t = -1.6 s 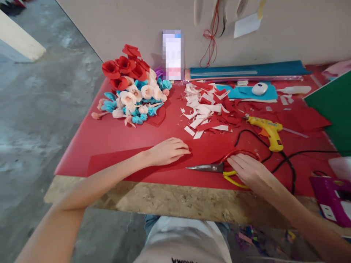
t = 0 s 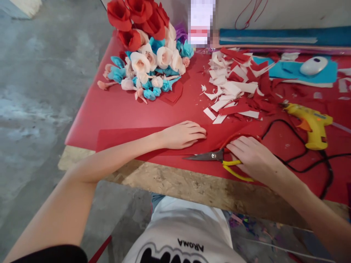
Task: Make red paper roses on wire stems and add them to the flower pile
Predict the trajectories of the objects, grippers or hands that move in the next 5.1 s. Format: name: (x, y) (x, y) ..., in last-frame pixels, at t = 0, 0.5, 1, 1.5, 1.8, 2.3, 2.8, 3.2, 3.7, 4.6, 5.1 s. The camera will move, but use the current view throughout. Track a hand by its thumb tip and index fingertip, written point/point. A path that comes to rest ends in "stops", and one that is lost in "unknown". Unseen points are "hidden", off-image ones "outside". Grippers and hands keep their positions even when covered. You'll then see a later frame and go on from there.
scissors with yellow and red handles: (219, 156) (214, 155) (207, 157) (199, 156) (198, 156) (201, 158) (226, 160) (217, 157) (213, 153) (203, 154) (200, 155)
long red paper strip: (175, 139) (178, 139) (180, 138) (180, 139) (181, 139) (182, 141) (206, 140) (208, 139) (210, 136) stops
left hand: (197, 140)/(205, 138) (197, 140)/(205, 139) (195, 139)/(205, 138) (191, 138)/(205, 138) (190, 139)/(205, 138) (185, 133)/(198, 143) (186, 142)/(194, 141) (186, 142)/(193, 140) (187, 138)/(195, 136) stops
right hand: (235, 153)/(229, 151) (229, 154)/(225, 149) (224, 153)/(220, 155) (212, 154)/(209, 152) (211, 150)/(211, 153) (216, 152)/(212, 153) (245, 156)/(237, 152) (233, 155)/(228, 149) (227, 150)/(223, 147) (218, 149)/(214, 147) (213, 151)/(210, 146)

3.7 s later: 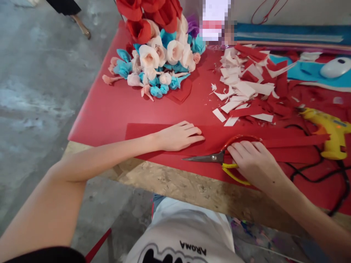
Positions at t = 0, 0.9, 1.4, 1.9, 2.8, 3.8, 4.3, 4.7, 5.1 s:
scissors with yellow and red handles: (220, 157) (211, 157) (208, 158) (203, 158) (196, 158) (206, 163) (206, 164) (202, 164) (199, 162)
long red paper strip: (219, 139) (220, 138) (219, 138) (220, 137) (219, 138) (235, 141) stops
left hand: (194, 140)/(203, 138) (193, 138)/(202, 137) (193, 138)/(202, 137) (193, 138)/(202, 137) (195, 138)/(202, 137) (183, 147)/(189, 143) stops
right hand: (237, 154)/(232, 151) (228, 153)/(223, 151) (222, 155)/(218, 150) (220, 154)/(217, 156) (216, 156)/(212, 158) (223, 163)/(216, 156) (224, 160)/(219, 159) (217, 164)/(213, 158) (217, 158)/(214, 160)

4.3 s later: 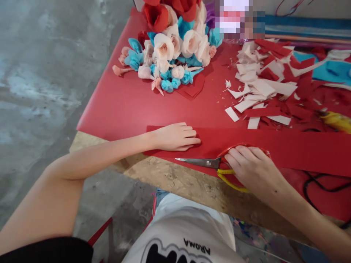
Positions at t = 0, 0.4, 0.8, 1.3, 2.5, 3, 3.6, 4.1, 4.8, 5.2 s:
scissors with yellow and red handles: (216, 164) (211, 163) (208, 162) (202, 162) (194, 161) (193, 163) (185, 164) (179, 161) (175, 160) (200, 176)
long red paper strip: (250, 143) (250, 144) (249, 144) (249, 145) (245, 147) (242, 148) (239, 147) (237, 146) (237, 147) (244, 146)
left hand: (192, 145)/(198, 141) (192, 145)/(198, 141) (192, 145)/(198, 142) (192, 145)/(199, 141) (192, 145)/(199, 141) (192, 145)/(198, 141) (192, 145)/(199, 141) (192, 146)/(199, 140) (191, 140)/(201, 134) (192, 140)/(201, 137)
right hand: (236, 161)/(229, 160) (227, 164)/(223, 158) (228, 159)/(224, 161) (217, 163)/(216, 160) (208, 159)/(210, 162) (207, 163)/(209, 163) (199, 160)/(202, 164) (193, 160)/(195, 158) (190, 157)/(191, 161) (219, 172)/(221, 181)

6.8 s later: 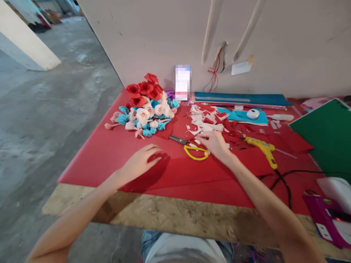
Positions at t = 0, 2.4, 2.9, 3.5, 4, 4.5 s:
folded red paper sheet: hidden (223, 173) (216, 169) (213, 173) stops
left hand: (160, 157)/(162, 152) (188, 174)/(191, 167) (178, 185)/(181, 187) (170, 188)/(175, 191) (169, 189)/(173, 189) (168, 190)/(171, 191)
right hand: (195, 140)/(195, 142) (215, 180)/(211, 178) (193, 188)/(188, 187) (190, 202)/(188, 188) stops

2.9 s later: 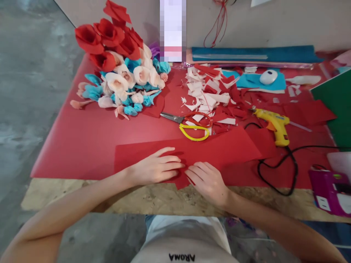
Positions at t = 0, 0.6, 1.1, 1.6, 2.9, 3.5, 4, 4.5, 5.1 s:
folded red paper sheet: (219, 152) (215, 156) (216, 155) (216, 155) (215, 161) (215, 160) (212, 160) (211, 158) (217, 137)
left hand: (174, 172)/(177, 174) (165, 175)/(170, 178) (164, 177)/(168, 176) (162, 178)/(166, 177) (168, 177)/(179, 174) (167, 176)/(180, 176) (208, 141)/(216, 142) (204, 117)/(199, 130) (225, 98)/(218, 106)
right hand: (191, 175)/(186, 172) (188, 188)/(185, 173) (188, 186)/(185, 172) (188, 186)/(185, 171) (230, 152)/(235, 135) (241, 137)/(243, 142) (236, 128)/(231, 134) (227, 113)/(223, 125) (266, 96)/(244, 103)

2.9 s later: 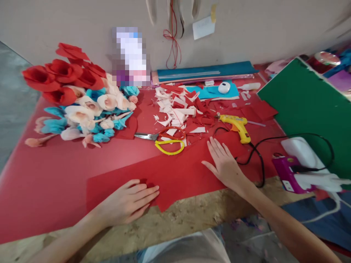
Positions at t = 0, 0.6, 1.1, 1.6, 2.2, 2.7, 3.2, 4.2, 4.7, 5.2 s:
folded red paper sheet: (192, 172) (192, 170) (179, 175) (171, 177) (163, 161) (140, 169) (183, 135) (158, 179) stops
yellow hot glue gun: (237, 124) (237, 124) (237, 124) (237, 124) (237, 124) (237, 124) (237, 124) (240, 124) (262, 114) (269, 111)
left hand: (148, 201)/(159, 195) (146, 200)/(160, 196) (168, 160)/(178, 158) (156, 142)/(157, 152) (163, 127)/(166, 130) (135, 123)/(143, 129) (183, 159)/(186, 142) (168, 174)/(167, 174) stops
right hand: (204, 159)/(207, 142) (211, 143)/(215, 147) (193, 142)/(191, 147) (177, 133)/(178, 144) (181, 127)/(175, 130) (210, 113)/(200, 112) (211, 95)/(211, 104) (242, 137)/(249, 133) (257, 128)/(260, 128) (280, 140)/(279, 139)

